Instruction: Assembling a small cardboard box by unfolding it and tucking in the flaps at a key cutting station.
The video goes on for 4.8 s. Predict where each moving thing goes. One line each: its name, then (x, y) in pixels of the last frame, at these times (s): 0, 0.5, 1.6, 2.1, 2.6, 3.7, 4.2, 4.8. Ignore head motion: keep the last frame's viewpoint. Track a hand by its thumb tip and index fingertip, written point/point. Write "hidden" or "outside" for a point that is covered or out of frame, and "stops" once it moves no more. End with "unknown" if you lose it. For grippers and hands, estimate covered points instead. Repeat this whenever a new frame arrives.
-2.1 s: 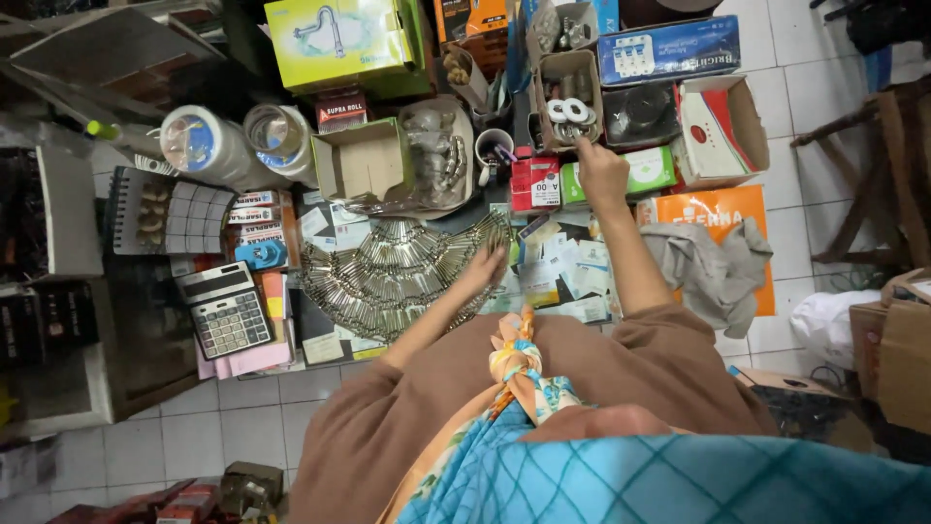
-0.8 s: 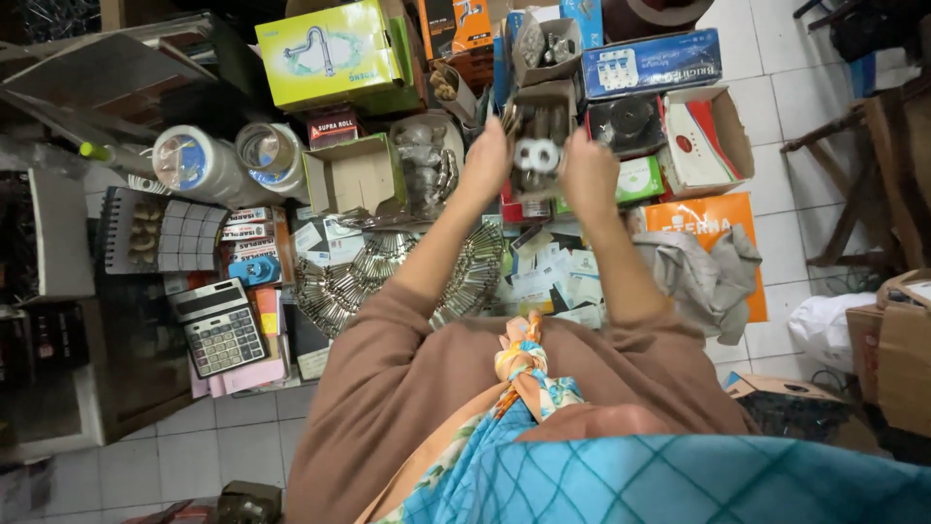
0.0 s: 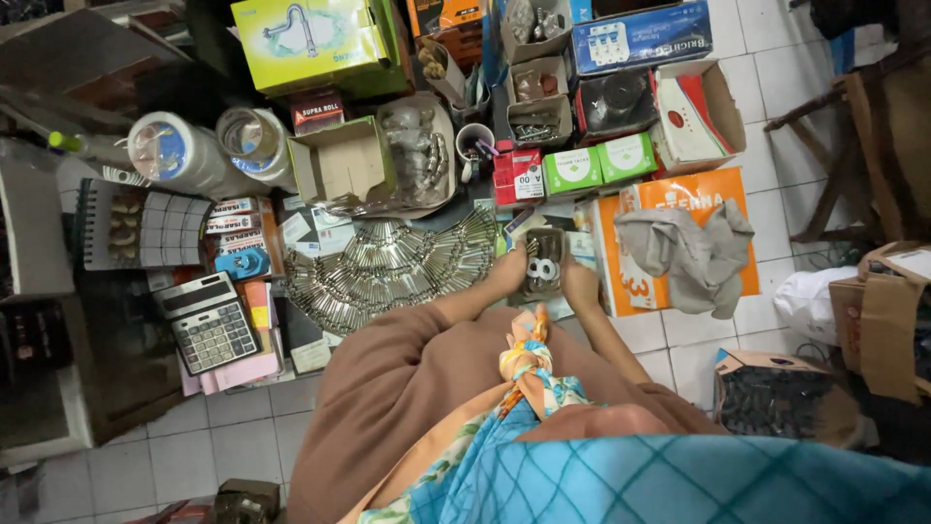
handful of metal bolts: (511, 240) (510, 235) (503, 199) (517, 187) (511, 194) (553, 125) (549, 122) (542, 124)
left hand: (519, 259)/(520, 255) (510, 244)/(503, 245) (508, 208)/(504, 203) (514, 214)/(519, 191) (520, 209)/(517, 196) (545, 124)/(543, 124) (532, 127)/(533, 128) (488, 172)/(497, 170)
right hand: (561, 263)/(568, 265) (550, 247)/(546, 242) (533, 147)/(528, 132) (497, 197)/(499, 175) (502, 199)/(501, 190) (593, 180)/(595, 164) (588, 190)/(590, 171) (687, 237)/(703, 213)

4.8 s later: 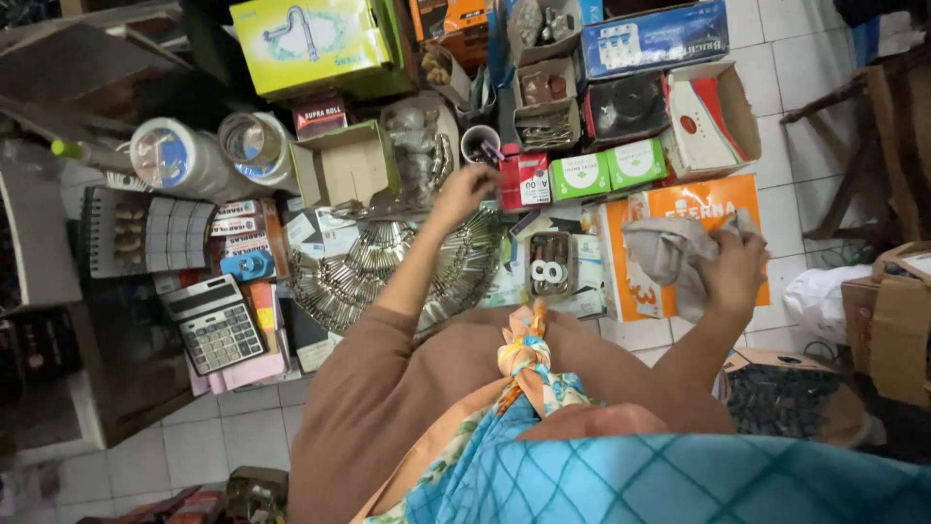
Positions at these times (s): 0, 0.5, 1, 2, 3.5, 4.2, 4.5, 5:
small brown cardboard box with white tape rolls: (550, 265) (553, 266) (551, 266) (555, 102) stops
grey cloth rag: (687, 259) (687, 255) (710, 272) (710, 272) (475, 279) (369, 363) (163, 463) outside
left hand: (492, 184)/(501, 183) (536, 276)/(520, 271) (533, 266)/(528, 262) (525, 110)/(520, 113) (463, 254)/(473, 244) (368, 351)/(362, 334) (174, 429)/(148, 423) (37, 419)/outside
right hand: (697, 251)/(715, 227) (711, 249)/(723, 228) (564, 279)/(572, 270) (634, 221)/(649, 201) (476, 265)/(480, 261) (376, 331)/(377, 321) (329, 390)/(318, 369) (339, 391)/(335, 371)

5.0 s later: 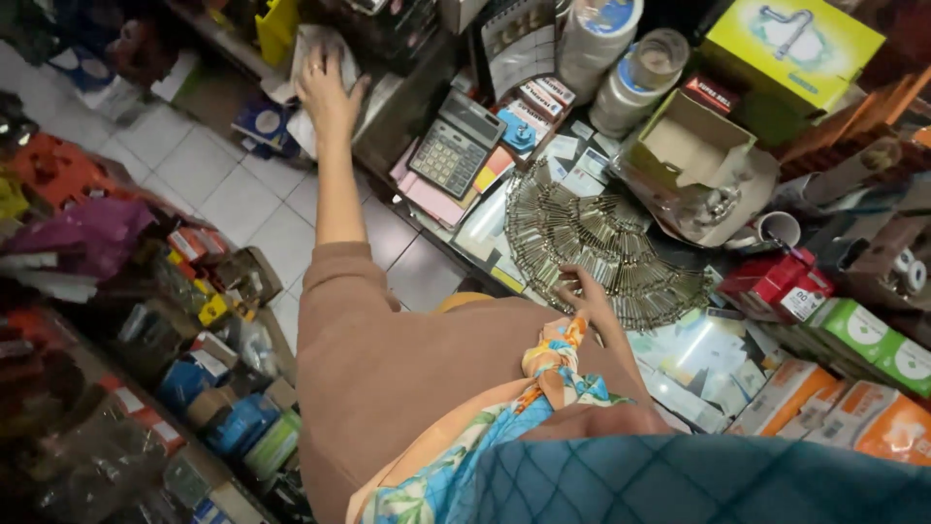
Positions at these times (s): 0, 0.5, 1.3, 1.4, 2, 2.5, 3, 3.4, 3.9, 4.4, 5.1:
grey cloth rag: (320, 73) (313, 72) (292, 80) (293, 84) (320, 95) (341, 153) (291, 63) (288, 65) (316, 97) (292, 91) (330, 112)
left hand: (365, 77)/(338, 48) (360, 92)/(310, 70) (331, 102)/(313, 75) (329, 97)/(313, 71) (358, 104)/(360, 97) (352, 161)/(354, 151) (323, 85)/(297, 59) (318, 89)/(300, 64) (341, 118)/(339, 92) (304, 117)/(295, 98) (352, 122)/(352, 106)
right hand: (554, 286)/(558, 271) (378, 124)/(363, 104) (323, 73)/(320, 64) (321, 71)/(321, 65) (369, 84)/(374, 74) (362, 145)/(365, 140) (318, 73)/(309, 46) (316, 65)/(309, 55) (342, 92)/(342, 82) (310, 117)/(295, 88) (364, 124)/(360, 100)

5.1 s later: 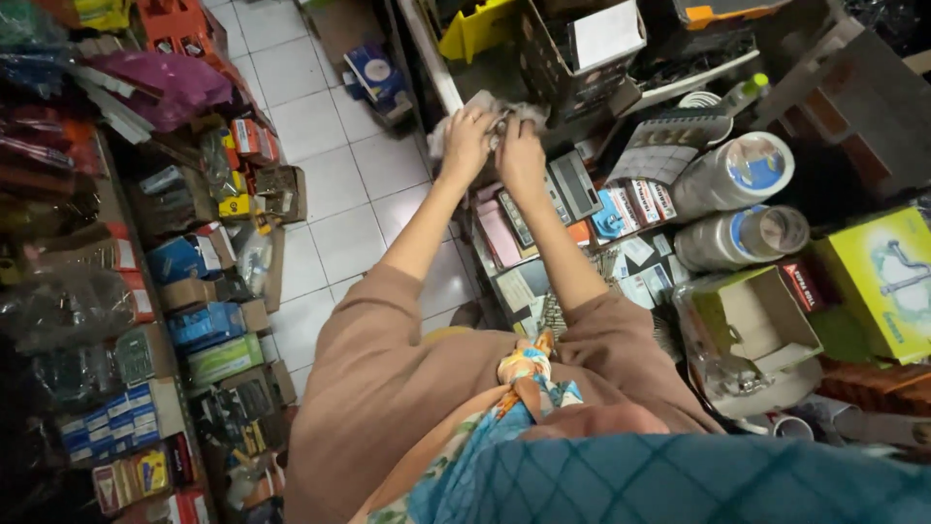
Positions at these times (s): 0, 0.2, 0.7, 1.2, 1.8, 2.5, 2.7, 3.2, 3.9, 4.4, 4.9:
grey cloth rag: (490, 122) (488, 138) (482, 83) (474, 82) (479, 118) (495, 188) (559, 278) (615, 431) outside stops
open lime-green cardboard box: (748, 320) (748, 320) (748, 320) (748, 320) (748, 320) (748, 320) (748, 320) (748, 320) (748, 320) (761, 320) (737, 352)
left hand: (489, 132)/(499, 118) (469, 166)/(481, 146) (474, 111)/(477, 96) (476, 101)/(472, 82) (481, 133)/(480, 115) (496, 216)/(507, 199) (553, 293)/(562, 274) (644, 461)/(668, 446) (637, 484)/(651, 486) (765, 308)/(742, 273) (712, 343)/(719, 326)
right hand: (502, 141)/(512, 119) (488, 166)/(490, 139) (482, 79)/(506, 52) (479, 98)/(479, 74) (488, 136)/(491, 108) (513, 215)/(516, 191) (570, 288)/(584, 279) (672, 459)/(671, 462) outside (706, 511)/(715, 504) (734, 499)/(800, 512)

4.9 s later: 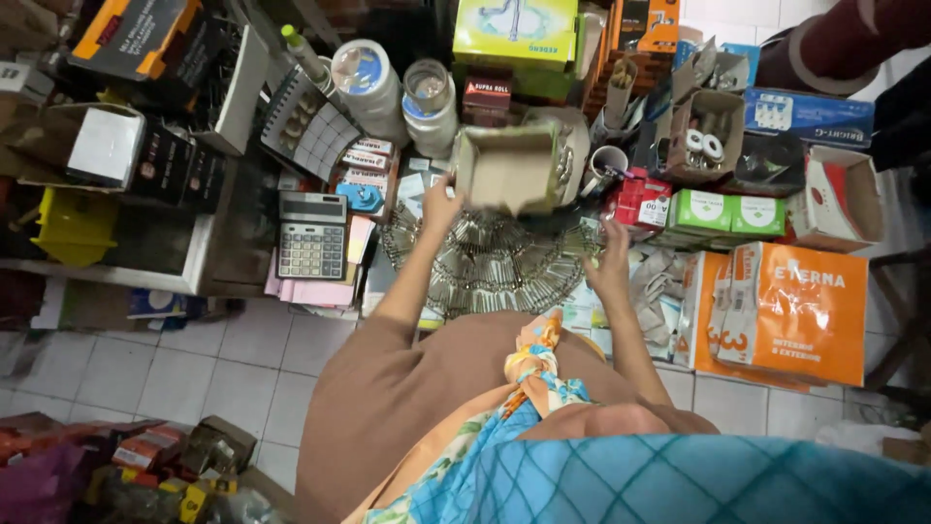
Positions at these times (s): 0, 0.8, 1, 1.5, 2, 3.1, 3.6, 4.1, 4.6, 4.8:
open lime-green cardboard box: (506, 170) (498, 252) (480, 257) (505, 254) (526, 271) (528, 389) (537, 382) (679, 385) (641, 363) (634, 355)
left hand: (463, 193)/(457, 179) (447, 226)/(444, 216) (441, 229)/(448, 209) (470, 228)/(477, 215) (496, 254)/(503, 245) (496, 380)/(504, 374) (528, 361)/(532, 366) stops
right hand: (579, 257)/(603, 217) (529, 296)/(540, 273) (511, 296)/(516, 277) (524, 245)/(531, 218) (535, 252)/(541, 256) (561, 425)/(549, 420) (559, 434)/(554, 392) (657, 426)/(655, 402) (642, 404)/(639, 388) (634, 398)/(638, 382)

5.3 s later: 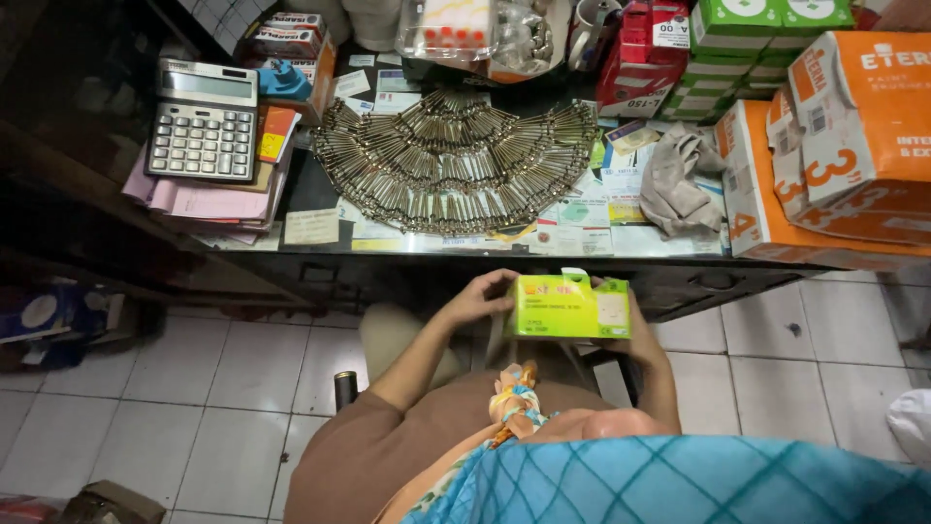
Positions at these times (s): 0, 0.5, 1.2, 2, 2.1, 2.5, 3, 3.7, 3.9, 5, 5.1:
open lime-green cardboard box: (572, 307) (531, 317) (562, 321) (499, 327) (495, 326) (511, 325) (499, 329) stops
left hand: (515, 305)/(521, 278) (492, 291)/(487, 273) (537, 336)/(533, 278) (488, 293)/(488, 291) (484, 290)/(482, 289) (495, 301)/(491, 290) (489, 292)/(485, 292) (490, 292)/(486, 291) (487, 294)/(484, 292) (481, 299)/(480, 296) (480, 297)/(480, 291)
right hand: (589, 345)/(608, 277) (561, 338)/(563, 305) (588, 310)/(592, 292) (514, 298)/(514, 296) (508, 298)/(510, 295) (524, 289)/(526, 291) (526, 292)/(517, 297) (525, 294)/(512, 292) (529, 294)/(514, 288) (525, 293)/(518, 295) (526, 294)/(517, 295)

